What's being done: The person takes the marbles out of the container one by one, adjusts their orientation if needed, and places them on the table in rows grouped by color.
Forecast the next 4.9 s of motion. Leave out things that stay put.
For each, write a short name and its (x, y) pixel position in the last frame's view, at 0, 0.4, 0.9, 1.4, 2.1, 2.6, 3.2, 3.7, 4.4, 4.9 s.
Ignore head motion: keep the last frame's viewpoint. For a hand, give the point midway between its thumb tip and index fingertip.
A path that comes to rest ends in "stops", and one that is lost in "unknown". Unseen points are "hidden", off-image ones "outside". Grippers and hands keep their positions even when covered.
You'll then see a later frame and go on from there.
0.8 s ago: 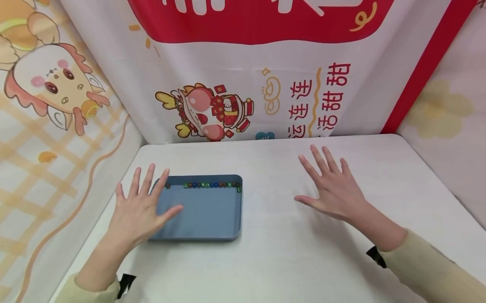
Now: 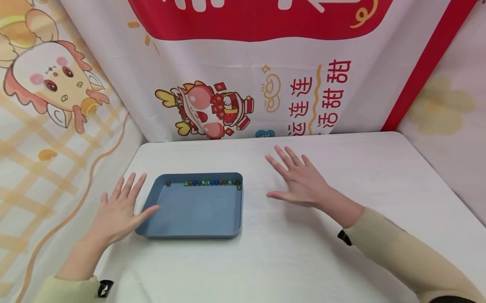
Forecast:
green glass marble: (239, 187) (239, 187) (239, 187) (239, 187) hidden hidden hidden (234, 190) (234, 179) (248, 173)
left hand: (149, 190) (151, 200) (153, 209) (152, 213) stops

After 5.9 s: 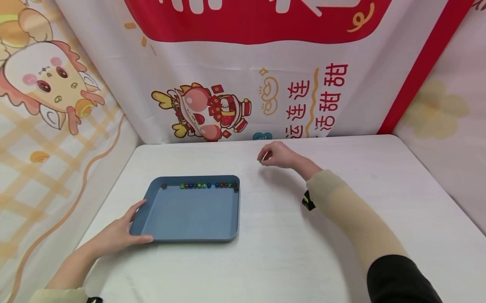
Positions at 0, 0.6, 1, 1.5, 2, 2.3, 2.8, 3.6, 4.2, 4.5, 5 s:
right hand: (256, 162) (258, 170) (258, 171) (258, 171) (257, 167) (252, 165) (243, 167) (225, 182) (223, 190) stops

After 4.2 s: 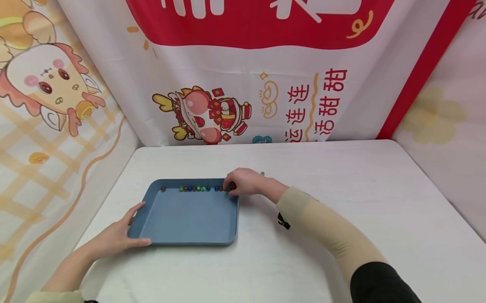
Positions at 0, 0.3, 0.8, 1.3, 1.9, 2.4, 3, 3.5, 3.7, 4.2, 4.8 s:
green glass marble: (229, 189) (229, 189) (228, 190) (227, 194) (228, 196) (228, 189) (238, 183) (249, 178) (254, 173) (263, 165) (269, 167)
right hand: (223, 192) (222, 192) (223, 193) (223, 196) (224, 197) (223, 190) (234, 183) (244, 179) (249, 174) (258, 166) (265, 168)

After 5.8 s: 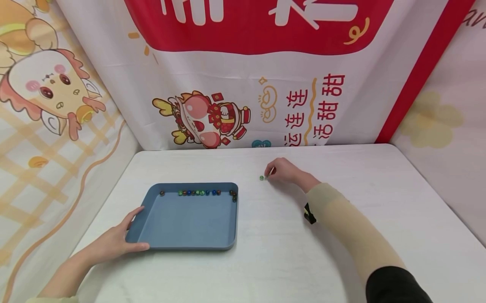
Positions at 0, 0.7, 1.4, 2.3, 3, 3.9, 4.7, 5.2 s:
right hand: (264, 178) (264, 177) (260, 170) (241, 174) (216, 183) (198, 197) (199, 198) (200, 200)

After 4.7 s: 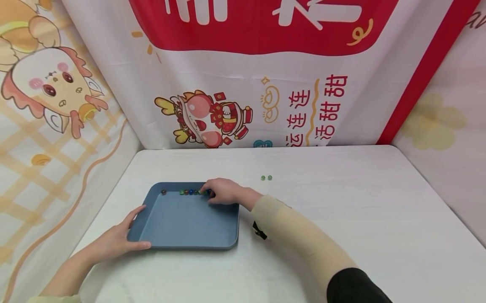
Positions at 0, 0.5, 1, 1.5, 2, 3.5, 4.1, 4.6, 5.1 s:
green glass marble: (204, 193) (207, 197) (208, 200) (210, 199) (217, 196) (264, 172) (274, 173) (278, 175) (276, 177)
right hand: (200, 198) (202, 199) (205, 202) (206, 200) (211, 197) (256, 174) (268, 173) (273, 175) (272, 178)

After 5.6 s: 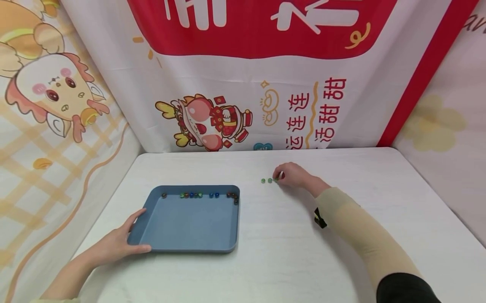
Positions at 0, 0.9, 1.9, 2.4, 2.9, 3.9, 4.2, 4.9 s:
right hand: (271, 181) (267, 172) (223, 187) (202, 193) (195, 198) (196, 201) (199, 201) (203, 203)

